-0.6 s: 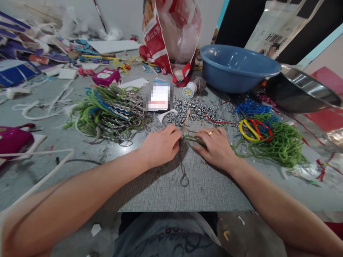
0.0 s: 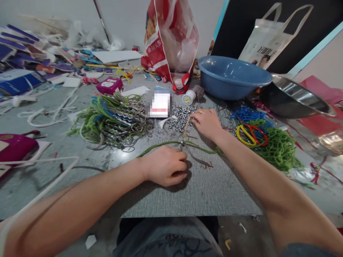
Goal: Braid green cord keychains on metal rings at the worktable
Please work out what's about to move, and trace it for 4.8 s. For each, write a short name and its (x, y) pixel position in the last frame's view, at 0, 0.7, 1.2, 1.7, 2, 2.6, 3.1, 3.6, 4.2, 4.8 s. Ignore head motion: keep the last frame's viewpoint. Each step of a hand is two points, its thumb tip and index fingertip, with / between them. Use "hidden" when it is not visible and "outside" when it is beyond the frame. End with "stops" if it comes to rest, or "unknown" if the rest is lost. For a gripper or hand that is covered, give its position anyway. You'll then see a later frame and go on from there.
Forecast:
left hand: (186, 176)/(176, 174) (180, 161)/(174, 163) (181, 159)/(176, 160) (177, 159)/(177, 157) (178, 156)/(175, 156) (178, 154)/(176, 155) (158, 145)/(153, 142) (172, 138)/(170, 145) (180, 137)/(178, 143) (185, 148)/(188, 150)
right hand: (193, 119)/(190, 120) (193, 120)/(192, 122) (193, 119)/(192, 122) (184, 149)/(184, 151) (183, 150)/(185, 152) (199, 140)/(196, 141) (206, 143)/(205, 142) (195, 144)/(193, 147) (181, 156)/(189, 161) (187, 152)/(191, 158)

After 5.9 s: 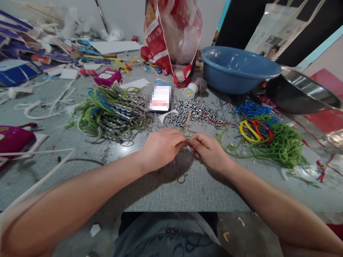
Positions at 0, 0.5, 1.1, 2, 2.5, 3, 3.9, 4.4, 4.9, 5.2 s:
left hand: (185, 142)/(183, 145) (181, 142)/(181, 146) (174, 143)/(173, 145) (178, 144)/(178, 147) (179, 142)/(177, 145) (179, 145)/(179, 143) (184, 147)/(182, 144) stops
right hand: (188, 140)/(192, 150) (188, 145)/(188, 146) (188, 144)/(186, 144) (186, 144)/(184, 143) (186, 144)/(184, 144) (186, 144)/(186, 146) (212, 132)/(211, 136) (217, 140)/(216, 142) (218, 120)/(218, 115) (218, 120)/(218, 116)

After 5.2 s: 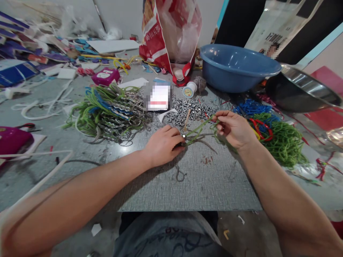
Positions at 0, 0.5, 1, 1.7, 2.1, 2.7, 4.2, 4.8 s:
green and gray cord keychain with bead: (191, 136) (191, 136) (191, 137) (189, 139) (190, 139) (187, 140) (184, 140) (184, 140)
left hand: (183, 147)/(182, 144) (191, 148)/(187, 138) (184, 137)/(182, 141) (182, 135)/(179, 141) (182, 135)/(180, 141) (187, 140)/(184, 147) (177, 145)/(176, 146) (179, 145)/(178, 146)
right hand: (217, 119)/(217, 115) (205, 132)/(197, 123) (205, 132)/(197, 126) (200, 142)/(195, 141) (200, 138)/(208, 147) (189, 144)/(177, 134) (186, 145)/(185, 148) (185, 145)/(183, 147)

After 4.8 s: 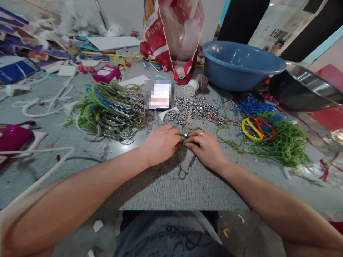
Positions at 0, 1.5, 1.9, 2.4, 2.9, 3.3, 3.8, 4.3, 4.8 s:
left hand: (180, 144)/(179, 145) (181, 145)/(179, 147) (179, 145)/(179, 148) (178, 145)/(178, 148) (177, 145)/(178, 148) (175, 145)/(177, 149) (178, 146)/(179, 147) (179, 146)/(179, 149) (172, 145)/(174, 149)

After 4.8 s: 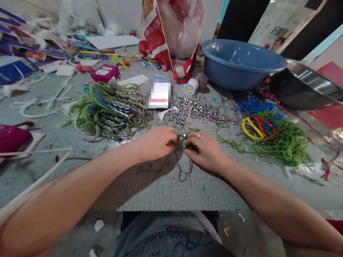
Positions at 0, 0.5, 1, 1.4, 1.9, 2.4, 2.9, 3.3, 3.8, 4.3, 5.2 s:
left hand: (171, 145)/(174, 149) (168, 143)/(173, 143) (166, 144)/(166, 147) (170, 145)/(178, 144) (173, 144)/(171, 145) (173, 140)/(177, 139) (179, 145)/(178, 145) (177, 144)/(177, 146) (184, 144)/(183, 138) (182, 139)/(179, 143) (176, 149)/(175, 152)
right hand: (184, 150)/(184, 148) (200, 138)/(195, 137) (197, 143)/(196, 145) (189, 149)/(186, 142) (180, 149)/(181, 146) (186, 148)/(182, 145) (184, 146)/(180, 145) (189, 144)/(186, 146) (191, 139)/(188, 143) (187, 143)/(179, 136) (185, 146)/(183, 148)

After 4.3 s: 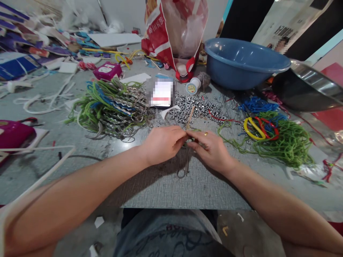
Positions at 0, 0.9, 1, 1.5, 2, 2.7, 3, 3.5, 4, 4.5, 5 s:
left hand: (184, 137)/(180, 142) (177, 147)/(176, 150) (177, 145)/(176, 149) (177, 142)/(181, 142) (179, 143)/(183, 142) (180, 144)/(182, 143) (180, 143)/(183, 142) (182, 141)/(182, 144) (181, 143)/(182, 146) (179, 143)/(181, 147) (180, 145)/(181, 142)
right hand: (188, 141)/(181, 135) (186, 144)/(185, 146) (187, 144)/(185, 146) (187, 144)/(186, 146) (187, 144)/(187, 146) (189, 142)/(190, 144) (188, 142)/(188, 144) (188, 142)/(186, 144) (187, 143)/(187, 145) (186, 146)/(185, 143) (197, 141)/(193, 138)

